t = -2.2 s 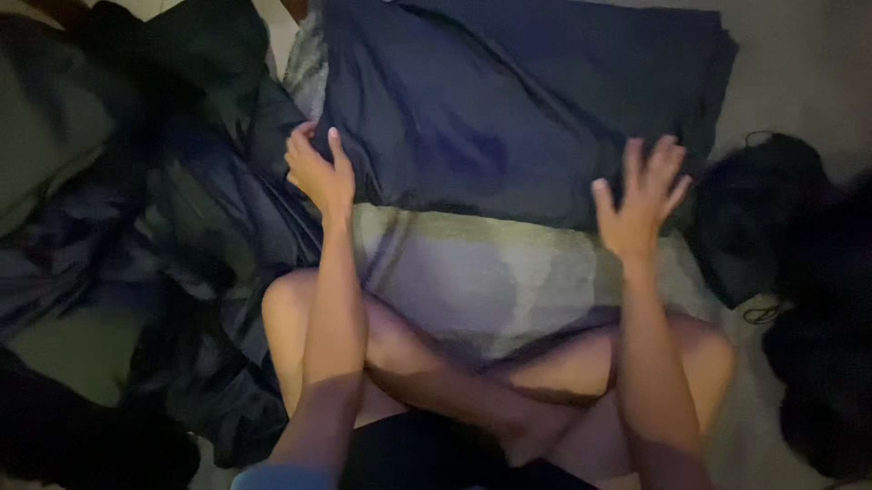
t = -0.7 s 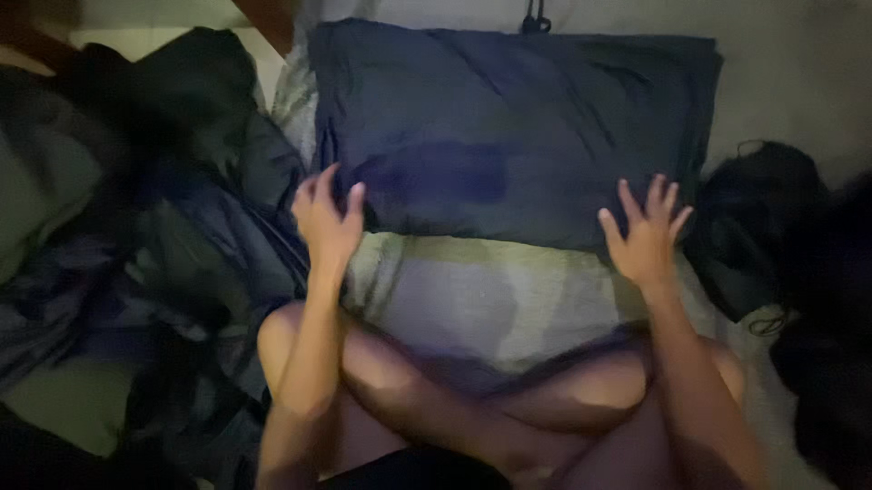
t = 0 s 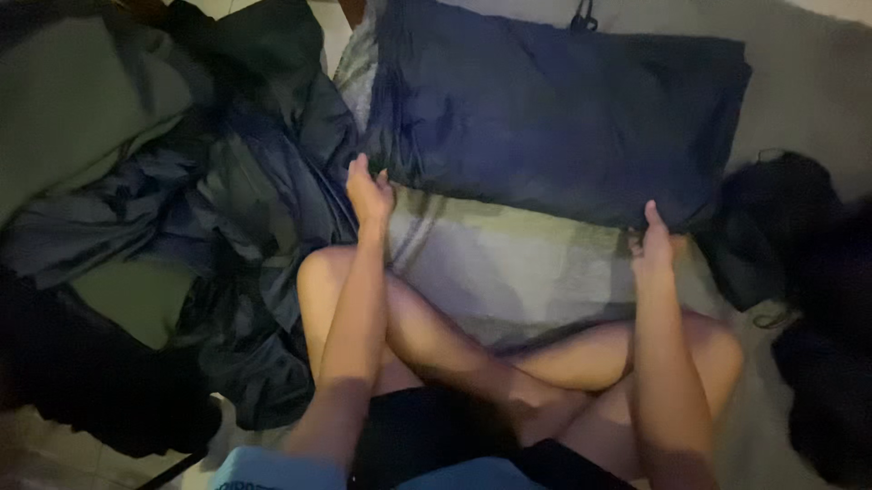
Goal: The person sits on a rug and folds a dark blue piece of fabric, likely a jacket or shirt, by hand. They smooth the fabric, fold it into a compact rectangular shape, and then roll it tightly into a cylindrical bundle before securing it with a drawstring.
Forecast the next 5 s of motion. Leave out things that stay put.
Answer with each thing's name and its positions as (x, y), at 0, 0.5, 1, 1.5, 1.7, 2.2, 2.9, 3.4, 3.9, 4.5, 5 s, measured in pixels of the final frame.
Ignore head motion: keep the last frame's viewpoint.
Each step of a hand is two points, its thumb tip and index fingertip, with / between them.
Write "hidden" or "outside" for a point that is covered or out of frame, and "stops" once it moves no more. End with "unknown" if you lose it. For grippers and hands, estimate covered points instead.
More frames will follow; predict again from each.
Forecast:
dark blue jacket: (552, 120) (541, 129) (553, 129) (544, 132) (538, 135) (563, 161) (558, 157) (563, 146) (560, 147) stops
left hand: (380, 172)/(366, 159) (399, 169)/(385, 145) (416, 172)/(400, 170) (400, 168)/(364, 154) (402, 167)/(368, 160) (409, 172)/(400, 166) (467, 135)/(455, 93) (477, 116)/(451, 70) (504, 127)/(483, 83) (506, 197)/(492, 160) (515, 211)/(504, 165)
right hand: (650, 201)/(648, 216) (653, 203)/(659, 230) (672, 198)/(676, 234) (666, 199)/(666, 229) (645, 212)/(657, 234) (678, 227)/(757, 235) (664, 165)/(680, 132) (680, 125)/(713, 92) (648, 151)/(677, 113) (676, 249)/(713, 277) (674, 205)/(677, 215)

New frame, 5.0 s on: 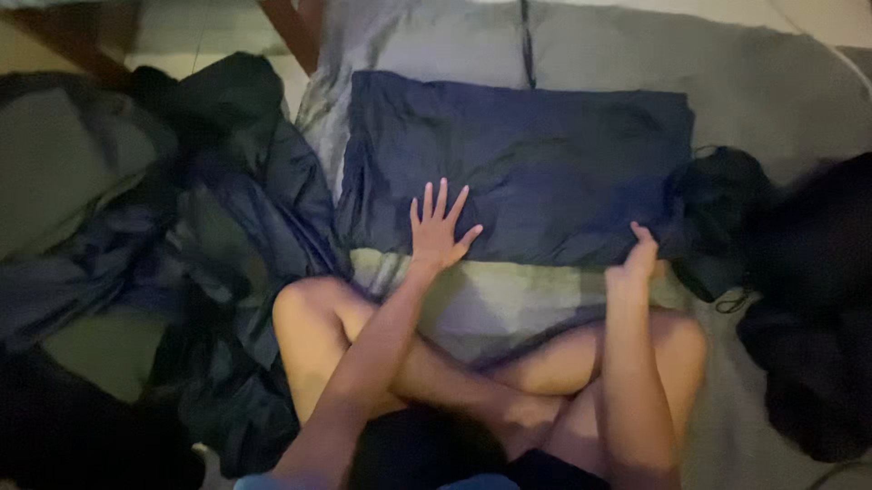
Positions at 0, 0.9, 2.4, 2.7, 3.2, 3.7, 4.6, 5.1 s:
dark blue jacket: (518, 171) (554, 176) (447, 167) (451, 170) (454, 163) (485, 166) (522, 169) (510, 159)
left hand: (482, 230)/(467, 188) (453, 212)/(435, 183) (410, 208)/(387, 172) (403, 205)/(360, 190) (400, 200)/(382, 190) (463, 242)/(471, 254) (521, 255)/(538, 255) (452, 239)/(424, 187)
right hand: (631, 209)/(638, 218) (681, 180)/(727, 180) (476, 226)/(501, 193) (485, 208)/(532, 206) (492, 214)/(517, 248) (546, 183)/(592, 170) (501, 113)/(485, 90) (570, 184)/(600, 154)

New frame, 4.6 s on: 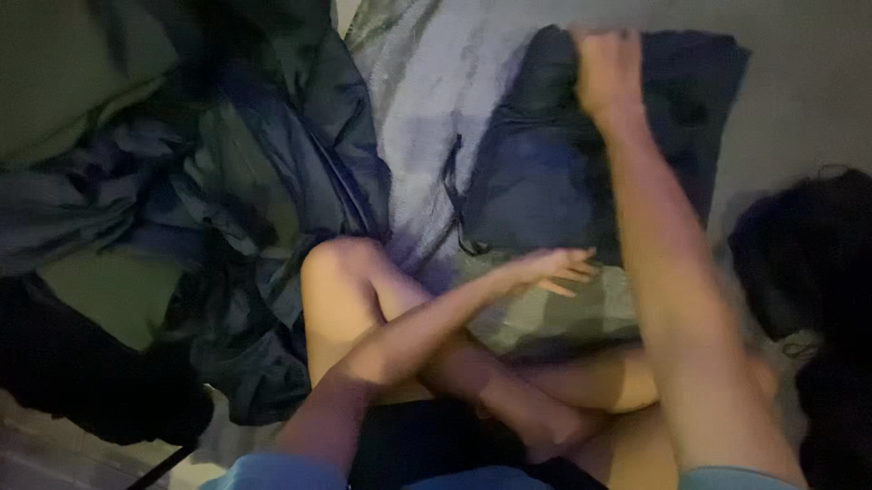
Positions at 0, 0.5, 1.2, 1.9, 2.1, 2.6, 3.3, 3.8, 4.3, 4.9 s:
dark blue jacket: (599, 150) (606, 147) (617, 176) (604, 155) (601, 151) (598, 155) (600, 148) (583, 168) (594, 174) (594, 175)
left hand: (583, 258)/(594, 254) (513, 231)/(492, 162) (537, 249)/(587, 225) (529, 242)/(560, 215) (541, 225)/(546, 213) (536, 226)/(542, 213) (544, 215)/(536, 204) (538, 230)/(519, 232) (540, 213)/(519, 220) (548, 210)/(533, 215)
right hand: (594, 74)/(582, 39) (667, 190)/(716, 159) (592, 273)/(634, 233) (581, 271)/(593, 227) (591, 258)/(597, 229) (596, 243)/(593, 232) (589, 246)/(613, 221) (591, 246)/(594, 233) (595, 238)/(601, 231) (562, 266)/(610, 234)

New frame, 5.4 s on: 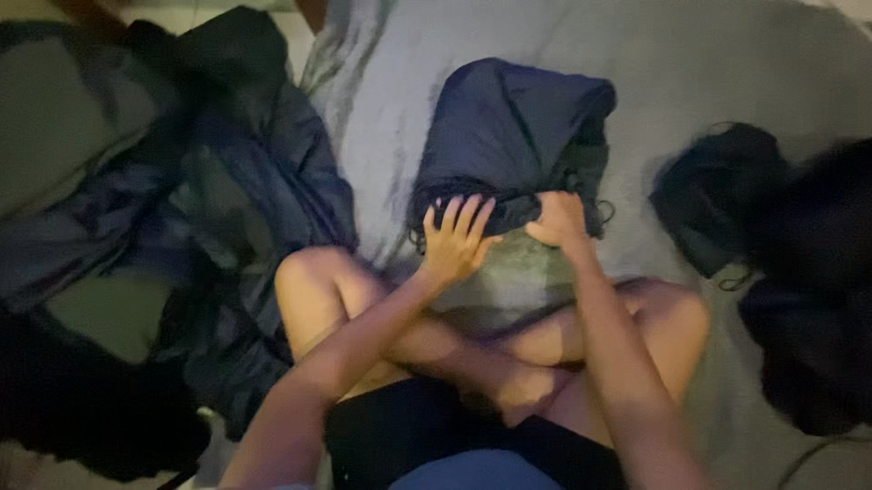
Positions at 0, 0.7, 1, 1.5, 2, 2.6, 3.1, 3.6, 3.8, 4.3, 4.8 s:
dark blue jacket: (514, 157) (518, 153) (523, 148) (510, 152) (510, 159) (501, 173) (498, 165) (504, 166) (506, 169) (503, 164) (499, 176)
left hand: (500, 240)/(492, 203) (508, 80)/(539, 68) (517, 161)/(511, 127) (481, 219)/(461, 202) (493, 194)/(459, 207) (495, 188)/(470, 210) (474, 245)/(464, 188) (481, 218)/(460, 198) (479, 219)/(461, 197) (484, 216)/(463, 189) (460, 230)/(466, 181)
right hand: (528, 222)/(543, 215) (536, 213)/(549, 207) (539, 215)/(548, 214) (525, 221)/(534, 215) (517, 232)/(539, 189) (511, 224)/(525, 201) (511, 228)/(526, 215) (516, 227)/(523, 181) (517, 248)/(509, 187) (528, 218)/(544, 204) (527, 234)/(536, 204)

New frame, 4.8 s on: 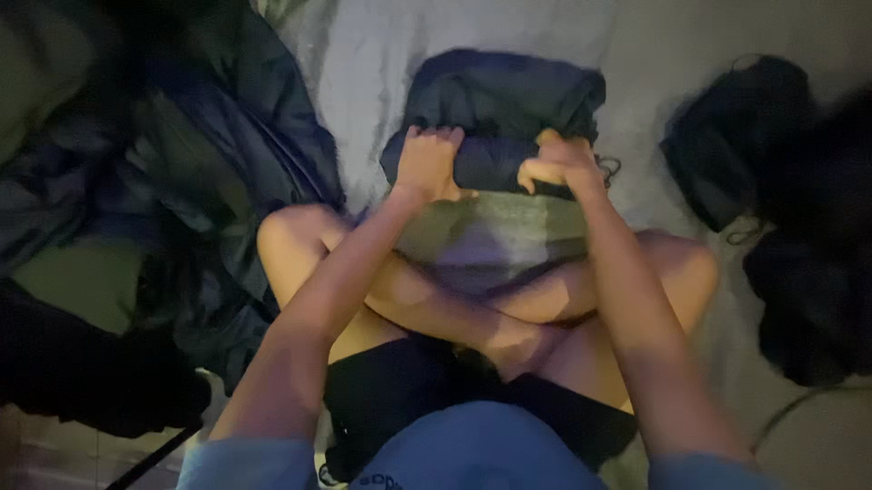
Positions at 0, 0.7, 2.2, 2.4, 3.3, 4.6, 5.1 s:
dark blue jacket: (497, 129) (503, 131) (503, 147) (506, 157) (505, 152) (513, 136) (514, 138)
left hand: (455, 190)/(460, 136) (478, 187)/(465, 141) (469, 170)/(459, 140) (471, 177)/(467, 145) (485, 180)/(477, 131) (503, 151)/(496, 104) (511, 168)/(506, 112)
right hand: (526, 194)/(537, 160) (524, 200)/(522, 127) (525, 193)/(541, 143) (520, 189)/(539, 153) (515, 181)/(537, 143) (522, 160)/(522, 103) (523, 162)/(527, 106)

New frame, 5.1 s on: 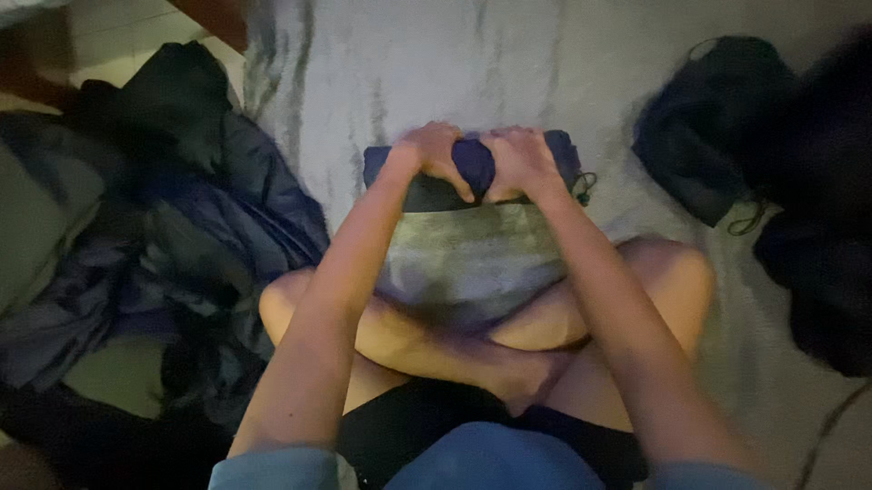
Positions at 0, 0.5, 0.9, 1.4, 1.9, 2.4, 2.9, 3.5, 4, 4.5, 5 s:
dark blue jacket: (473, 171) (470, 180) (483, 169) (520, 175) (528, 171) (569, 124) (574, 153) (581, 152) (552, 157) (556, 162) (560, 161)
dark drawstring pouch: (710, 125) (710, 125) (710, 125) (710, 125) (710, 125) (710, 125) (710, 125) (654, 59) (416, 121) (390, 120) (373, 109)
left hand: (473, 201)/(464, 146) (474, 212)/(460, 166) (470, 209)/(452, 170) (490, 233)/(494, 183) (481, 225)/(495, 200) (445, 156)/(408, 132) (579, 42)/(577, 31) (582, 21)/(585, 11) (399, 182)/(381, 174) (426, 195)/(402, 148) (312, 139)/(303, 121)
right hand: (484, 193)/(478, 139) (477, 213)/(480, 145) (458, 201)/(557, 159) (512, 216)/(519, 179) (510, 224)/(526, 163) (526, 148)/(593, 93) (563, 124)/(586, 97) (549, 141)/(605, 92) (515, 175)/(547, 110) (516, 182)/(549, 118) (516, 182)/(553, 115)

